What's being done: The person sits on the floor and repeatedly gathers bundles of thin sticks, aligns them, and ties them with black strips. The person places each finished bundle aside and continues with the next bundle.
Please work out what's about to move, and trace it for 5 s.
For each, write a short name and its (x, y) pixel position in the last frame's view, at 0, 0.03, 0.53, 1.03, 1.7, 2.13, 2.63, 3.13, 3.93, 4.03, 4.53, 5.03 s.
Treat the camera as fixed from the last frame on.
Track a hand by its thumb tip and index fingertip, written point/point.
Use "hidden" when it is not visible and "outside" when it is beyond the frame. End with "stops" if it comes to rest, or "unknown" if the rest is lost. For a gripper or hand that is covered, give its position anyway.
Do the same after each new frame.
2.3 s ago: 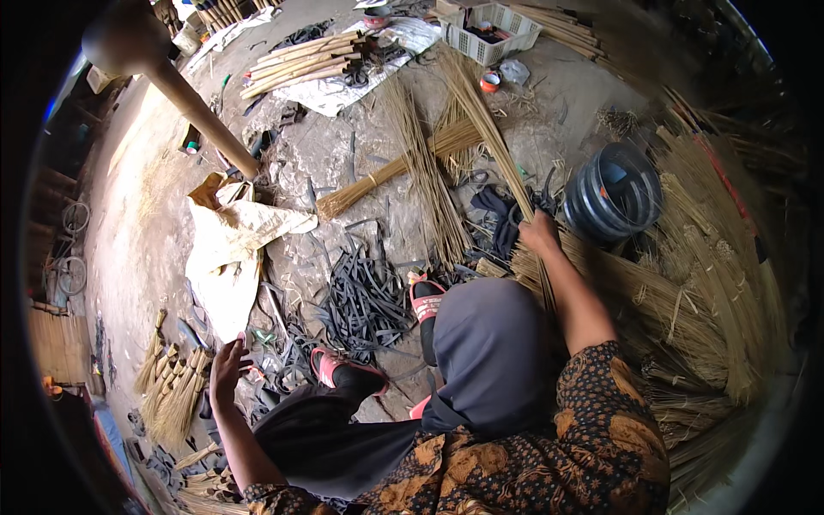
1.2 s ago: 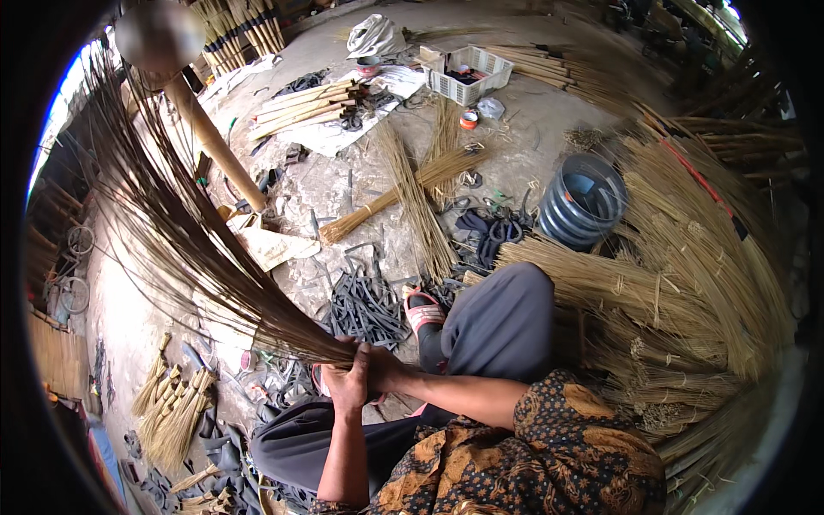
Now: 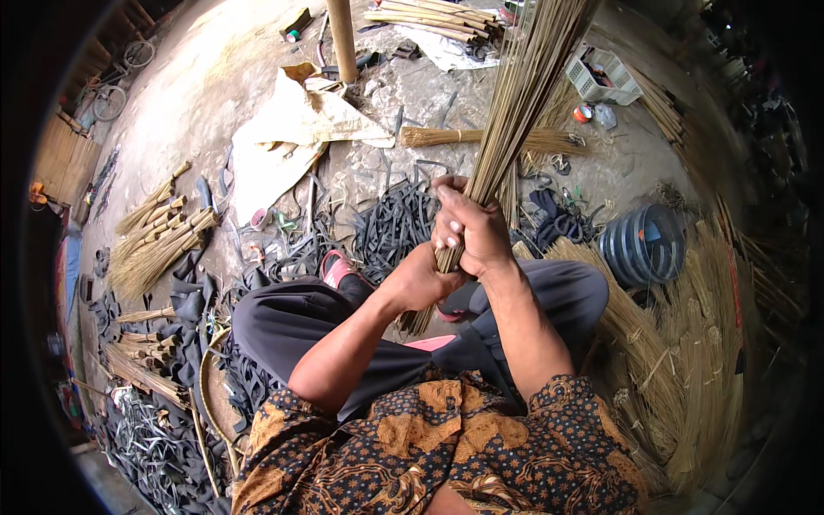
bundle of thin sticks: (502, 148) (502, 149) (523, 123) (496, 127) (367, 102) (356, 114) (388, 107) (418, 119) (483, 181) (480, 182) (441, 149) (412, 150)
black rubber strip: hidden hidden hidden hidden hidden (406, 242) (365, 205) (365, 175) (421, 240) (414, 246) (381, 197) (366, 197)
left hand: (464, 281)/(456, 275) (464, 274)/(454, 269) (458, 262)/(443, 248) (410, 206)/(400, 196) (337, 167)/(319, 166) (332, 172)/(313, 170) (343, 175)/(328, 174) (359, 190)/(339, 165) (409, 278)/(403, 269) (413, 284)/(412, 282) (387, 215)/(383, 212) (371, 204)/(368, 199)
right hand: (443, 194)/(433, 186) (446, 190)/(437, 183) (456, 173)/(446, 167) (456, 152)/(427, 149) (415, 254)/(410, 248) (406, 241)/(406, 237) (372, 210)/(374, 201) (380, 190)/(374, 209) (410, 219)/(413, 213) (401, 226)/(400, 213) (380, 195)/(387, 187) (385, 208)/(381, 215)

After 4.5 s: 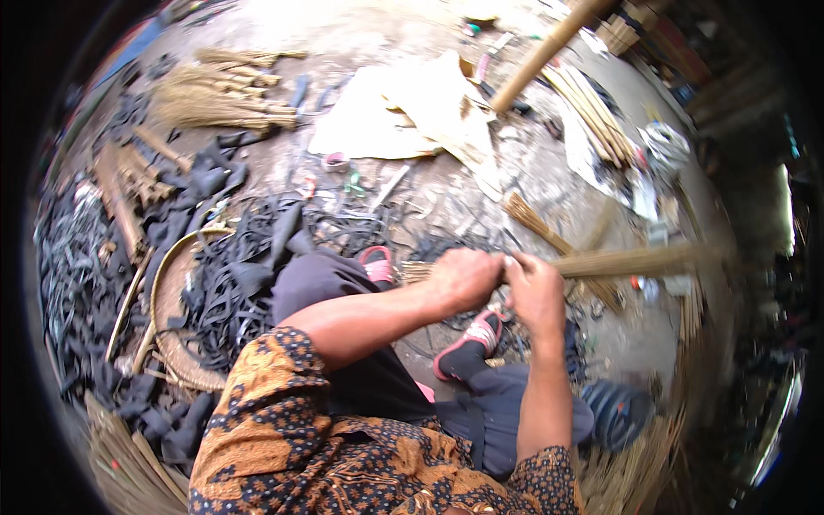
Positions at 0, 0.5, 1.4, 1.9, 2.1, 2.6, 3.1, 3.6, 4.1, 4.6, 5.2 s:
bundle of thin sticks: (573, 265) (550, 245) (598, 271) (568, 257) (566, 248) (605, 254) (600, 220) (623, 281) (593, 278) (596, 195) (599, 205)
black rubber strip: (506, 263) (501, 257) (510, 280) (502, 260) (496, 259) (523, 261) (518, 277) (528, 282) (510, 272) (527, 248) (535, 250)
left hand: (495, 277)/(489, 270) (485, 256)/(482, 248) (503, 298)/(493, 280) (485, 262)/(481, 252) (481, 261)/(478, 243) (512, 281)/(502, 253) (518, 254)/(492, 252) (526, 299)/(515, 285) (507, 288)/(500, 266) (530, 251)/(526, 252) (537, 256)/(530, 253)
right hand: (511, 263)/(513, 257) (512, 280)/(499, 279) (525, 301)/(527, 297) (508, 263)/(500, 265) (500, 279)/(493, 278) (526, 278)/(516, 282) (528, 330)/(519, 338) (544, 313)/(548, 300) (519, 289)/(528, 289) (529, 271)/(539, 273) (547, 266)/(558, 260)

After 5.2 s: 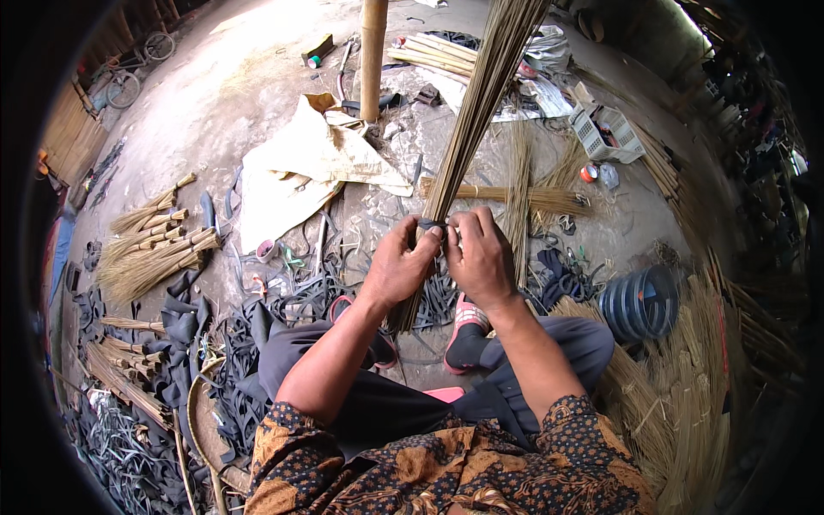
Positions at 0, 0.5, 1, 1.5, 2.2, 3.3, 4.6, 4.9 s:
bundle of thin sticks: (463, 148) (389, 156) (394, 209) (354, 206) (345, 187) hidden hidden hidden
black rubber strip: (433, 227) (429, 283) (433, 318) (444, 311) (455, 303) hidden hidden hidden
left hand: (436, 231)/(434, 231) (431, 188)/(431, 216) (438, 189)/(433, 207) (423, 303)/(418, 315) (467, 309)/(458, 278) (330, 205)/(328, 211) (362, 215)/(357, 214) (363, 215)/(358, 218)
right hand: (454, 233)/(458, 221) (415, 319)/(428, 316) (424, 344)/(432, 300) (470, 313)/(473, 300) (462, 326)/(471, 298) (605, 303)/(607, 290) outside outside

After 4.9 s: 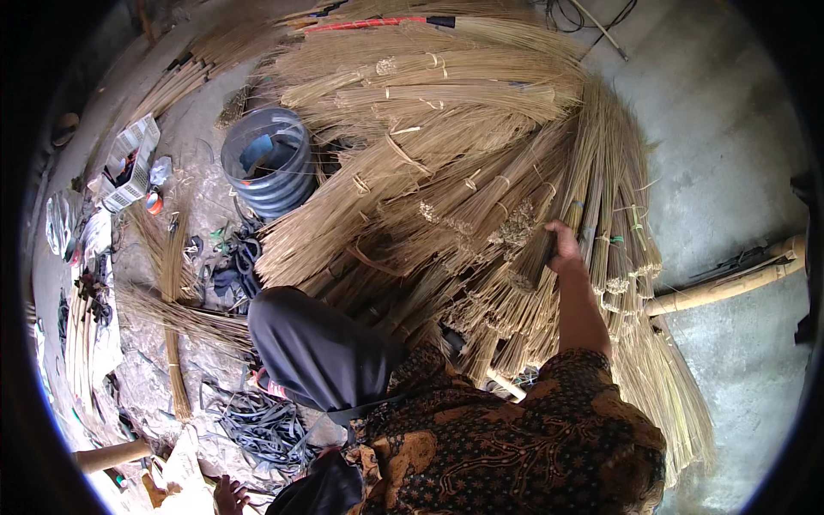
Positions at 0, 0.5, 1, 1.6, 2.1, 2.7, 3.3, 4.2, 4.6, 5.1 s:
bundle of thin sticks: (561, 200) (408, 133) (125, 395) (139, 412) (169, 351) (142, 498) (222, 397) (229, 406) (234, 407) (233, 412)
left hand: (223, 477)/(227, 475) (184, 438)/(180, 424) (146, 384)/(153, 379) (146, 418)/(151, 398) (230, 448)/(204, 440) (207, 503)/(209, 510) (279, 398)/(283, 398) (274, 411)/(276, 403) (277, 411)/(278, 405) (274, 411)/(279, 412)
right hand: (545, 221)/(542, 224) (383, 216)/(386, 189) (278, 428)/(257, 391) (207, 441)/(199, 429) (126, 266)/(128, 266) (212, 423)/(187, 384) (260, 413)/(278, 399) (264, 404)/(274, 403) stops

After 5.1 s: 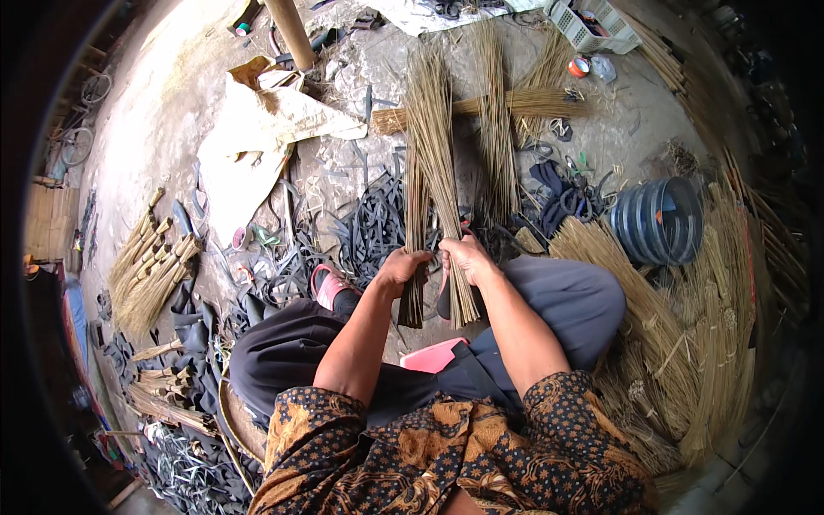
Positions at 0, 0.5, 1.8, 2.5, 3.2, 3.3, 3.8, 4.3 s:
bundle of thin sticks: (416, 200) (406, 181) (455, 171) (484, 134) (503, 109) (504, 103) (491, 136) (491, 155)
loose sheaf of thin sticks: (442, 187) (608, 105) (543, 153) stops
left hand: (431, 254)/(431, 260) (425, 254)/(421, 260) (448, 275)/(442, 254) (439, 299)/(435, 287) (450, 279)/(435, 265) (451, 280)/(437, 268) (457, 297)/(444, 277) (450, 298)/(441, 279)
right hand: (439, 242)/(439, 251) (591, 138)/(591, 148) (387, 257)/(383, 237) (431, 190)/(427, 203) (427, 209)/(427, 210) (425, 208)/(425, 210) (429, 197)/(425, 202) (473, 216)/(425, 206)

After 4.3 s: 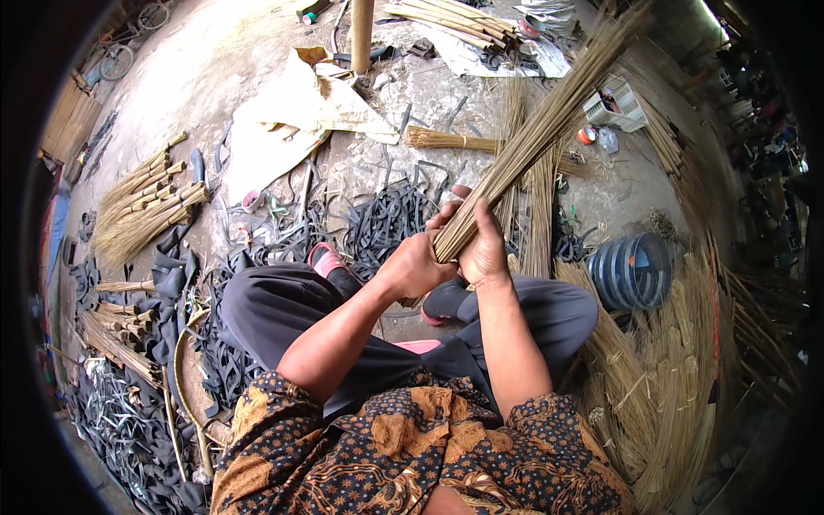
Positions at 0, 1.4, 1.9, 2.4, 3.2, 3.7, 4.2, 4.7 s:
bundle of thin sticks: (512, 161) (366, 106) (381, 118) (428, 114) (473, 136) (448, 108) (508, 183) (493, 160)
black rubber strip: hidden hidden (421, 224) (417, 187) (392, 173) (399, 201) (418, 241) (394, 197)
left hand: (454, 270)/(448, 257) (357, 171)/(346, 165) (337, 180)/(328, 173) (352, 179)/(342, 173) (385, 187)/(370, 145) (382, 202)/(368, 193) (417, 279)/(420, 264) (392, 219)/(389, 209)
right hand: (493, 197)/(454, 188) (441, 240)/(443, 241) (417, 225)/(423, 228) (423, 203)/(421, 198) (399, 173)/(400, 188) (433, 233)/(431, 240) (416, 227)/(417, 213) (394, 193)/(398, 200)

